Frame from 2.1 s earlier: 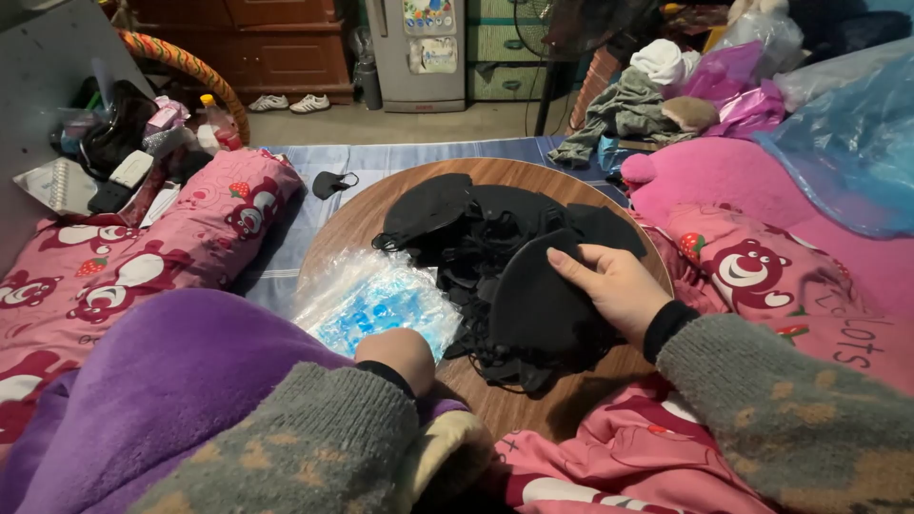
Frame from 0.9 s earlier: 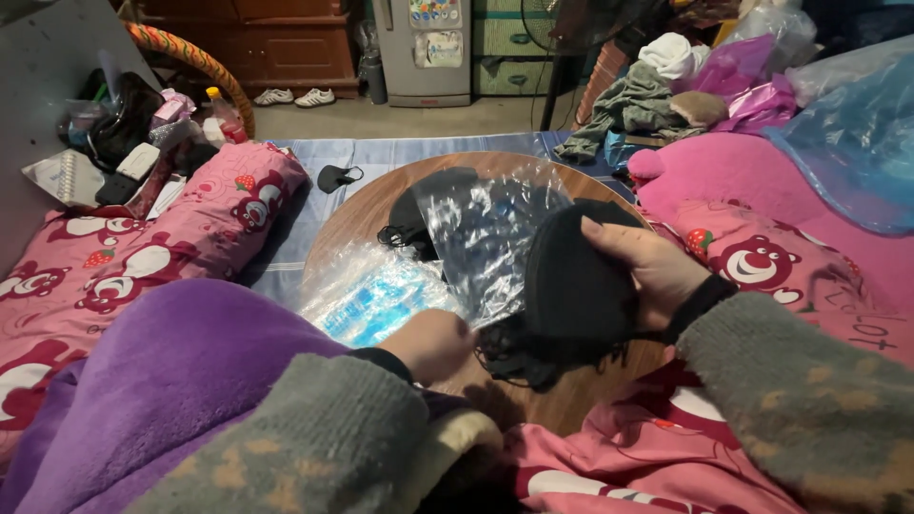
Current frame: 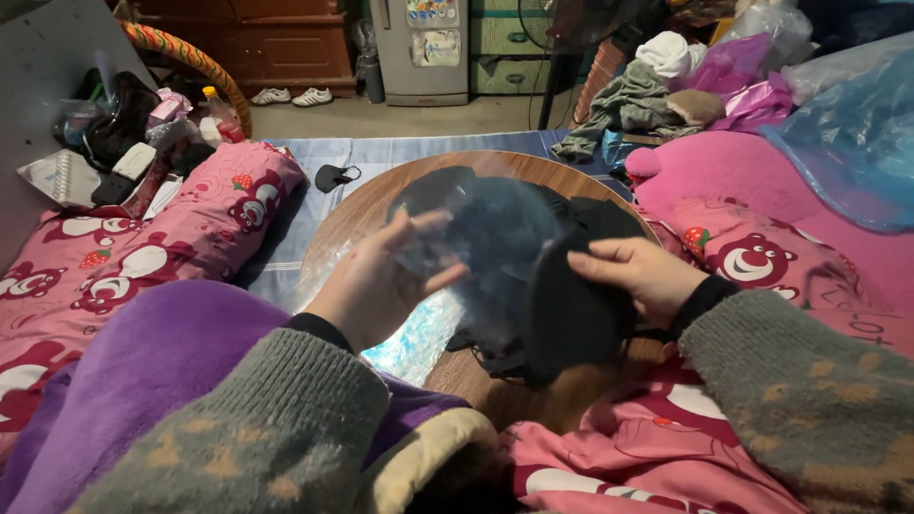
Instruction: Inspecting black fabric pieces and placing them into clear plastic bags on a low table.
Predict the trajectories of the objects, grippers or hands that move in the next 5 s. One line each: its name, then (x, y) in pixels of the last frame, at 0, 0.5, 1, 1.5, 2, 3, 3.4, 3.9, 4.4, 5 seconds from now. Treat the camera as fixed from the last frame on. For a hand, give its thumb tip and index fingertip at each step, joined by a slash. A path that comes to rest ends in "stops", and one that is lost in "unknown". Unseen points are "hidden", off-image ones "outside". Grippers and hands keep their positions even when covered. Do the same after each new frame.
stack of black fabric masks: (576, 307) (532, 326) (545, 319) (551, 312) (545, 296) (546, 296) (525, 267) (520, 267) (533, 297) (528, 317)
clear plastic bag with blue print: (483, 257) (501, 237) (492, 237) (492, 240) (503, 241) (504, 248) (505, 256) (525, 260) (542, 283) (542, 310)
left hand: (405, 207)/(446, 210) (483, 262)/(497, 234) (497, 276)/(504, 244) (511, 299)/(523, 254) (504, 279)/(510, 238) (545, 293)/(545, 252) (575, 317)/(577, 274) (618, 366)/(612, 306) (461, 232)/(479, 268) (515, 274)/(506, 299)
right hand: (562, 261)/(555, 268) (527, 288)/(528, 292) (538, 261)/(541, 281) (536, 251)/(542, 270) (540, 255)/(545, 261) (522, 253)/(528, 254) (530, 254)/(524, 259) (571, 246)/(546, 269) (533, 282)/(531, 267) (496, 301)/(504, 284)

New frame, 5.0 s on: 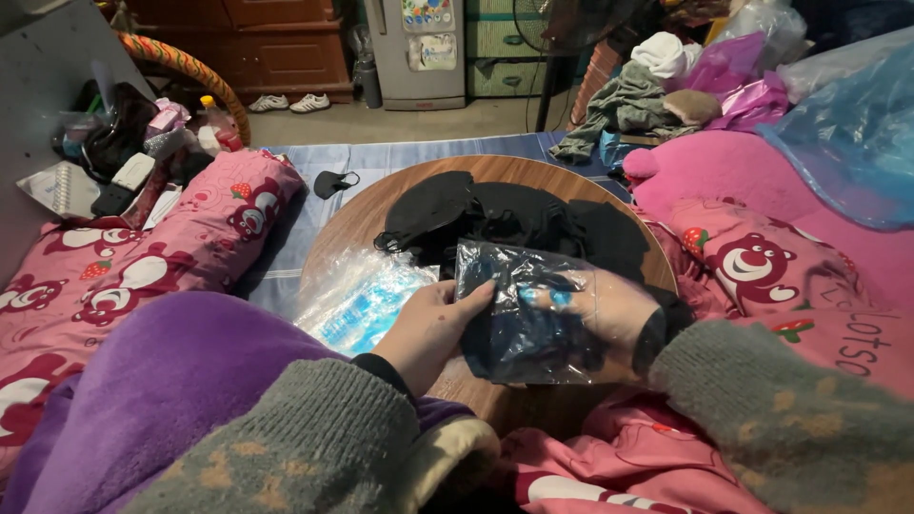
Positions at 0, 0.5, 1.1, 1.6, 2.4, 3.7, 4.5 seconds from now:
stack of black fabric masks: (526, 321) (487, 242) (536, 261) (529, 296) (526, 297) (489, 265) (543, 239)
clear plastic bag with blue print: (540, 314) (495, 233) (540, 252) (526, 278) (523, 279) (477, 255) (537, 235)
left hand: (512, 279)/(504, 303) (441, 230)/(464, 242) (476, 242)/(488, 248) (517, 269)/(514, 285) (515, 279)/(502, 289) (482, 245)/(480, 255) (485, 348)/(529, 336)
right hand: (494, 306)/(502, 289) (553, 283)/(550, 260) (556, 238)/(541, 234) (540, 264)/(537, 255) (530, 269)/(528, 264) (528, 267)/(526, 275) (600, 200)/(587, 218)

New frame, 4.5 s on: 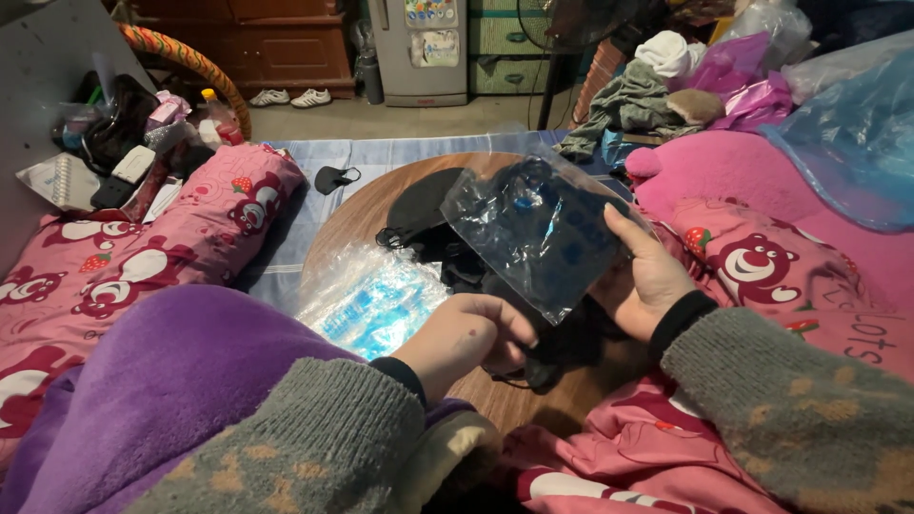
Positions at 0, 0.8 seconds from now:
left hand: (486, 346)/(531, 335) (505, 380)/(534, 404)

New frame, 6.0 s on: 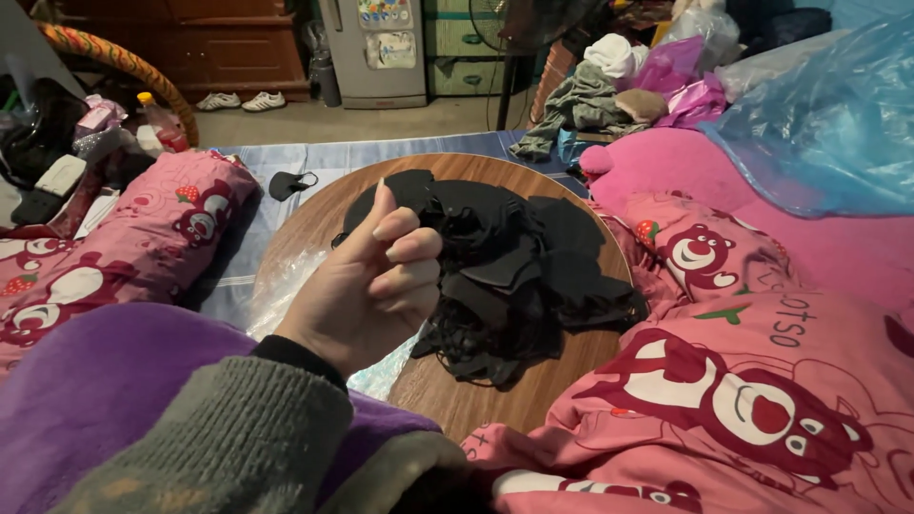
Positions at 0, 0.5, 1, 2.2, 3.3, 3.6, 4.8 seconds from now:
left hand: (385, 186)/(380, 238) (379, 186)/(368, 239) (365, 185)/(343, 240) (366, 184)/(343, 241) (376, 188)/(354, 244) (374, 180)/(403, 228) (530, 265)/(570, 195)

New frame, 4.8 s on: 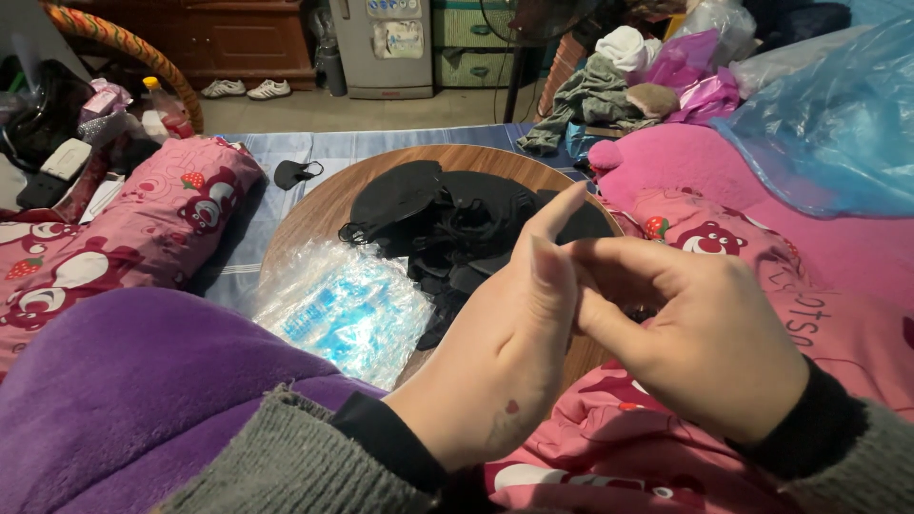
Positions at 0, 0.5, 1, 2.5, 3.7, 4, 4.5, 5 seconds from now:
black fabric mask: hidden hidden hidden (488, 287) (434, 271) (437, 274) (443, 284) (422, 257)
black fabric mask: hidden hidden hidden hidden (515, 274) (509, 276) (527, 275) (467, 259)
left hand: (546, 256)/(583, 186) (571, 265)/(588, 212) (572, 262)/(612, 258) (436, 325)/(447, 291) (426, 256)/(434, 266) (425, 260)/(432, 271) (431, 268)/(439, 282) (461, 253)/(470, 273)
right hand: (568, 292)/(559, 266) (581, 313)/(586, 327) (561, 355)/(571, 357) (521, 279)/(511, 257) (521, 291)/(520, 251) (520, 291)/(514, 271) (533, 230)/(523, 222) (485, 291)/(472, 264)

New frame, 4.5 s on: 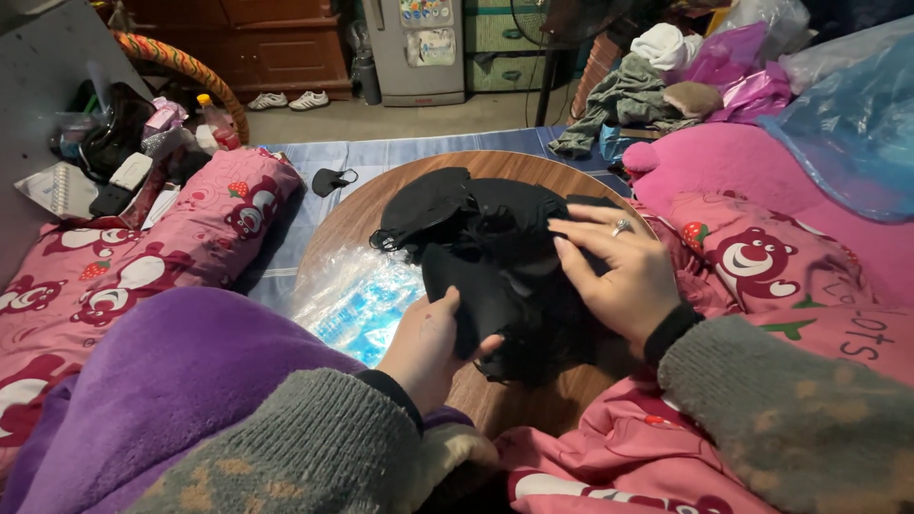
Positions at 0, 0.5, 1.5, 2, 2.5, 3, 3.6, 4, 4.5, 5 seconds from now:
black fabric mask: (468, 294) (448, 267) hidden hidden hidden hidden hidden hidden hidden hidden
black fabric mask: (554, 286) (492, 270) (519, 303) (518, 304) (453, 275) (446, 274) (452, 278) (451, 277) (483, 286) (452, 264)
black fabric mask: hidden hidden hidden hidden hidden hidden (598, 267) (605, 269) (560, 293) (500, 267)
left hand: (457, 279)/(465, 292) (486, 264)/(496, 282) (517, 275)/(530, 298) (513, 279)/(526, 305) (427, 261)/(437, 271) (425, 262)/(436, 273) (432, 264)/(440, 277) (430, 264)/(442, 278) (472, 247)/(492, 272) (486, 259)/(500, 280)
right hand: (560, 241)/(550, 232) (511, 302)/(497, 275) (534, 255)/(532, 247) (526, 262)/(527, 251) (532, 289)/(536, 292) (555, 278)/(562, 242) (588, 259)/(590, 239) (618, 225)/(626, 219) (549, 230)/(539, 236) (503, 309)/(502, 282)

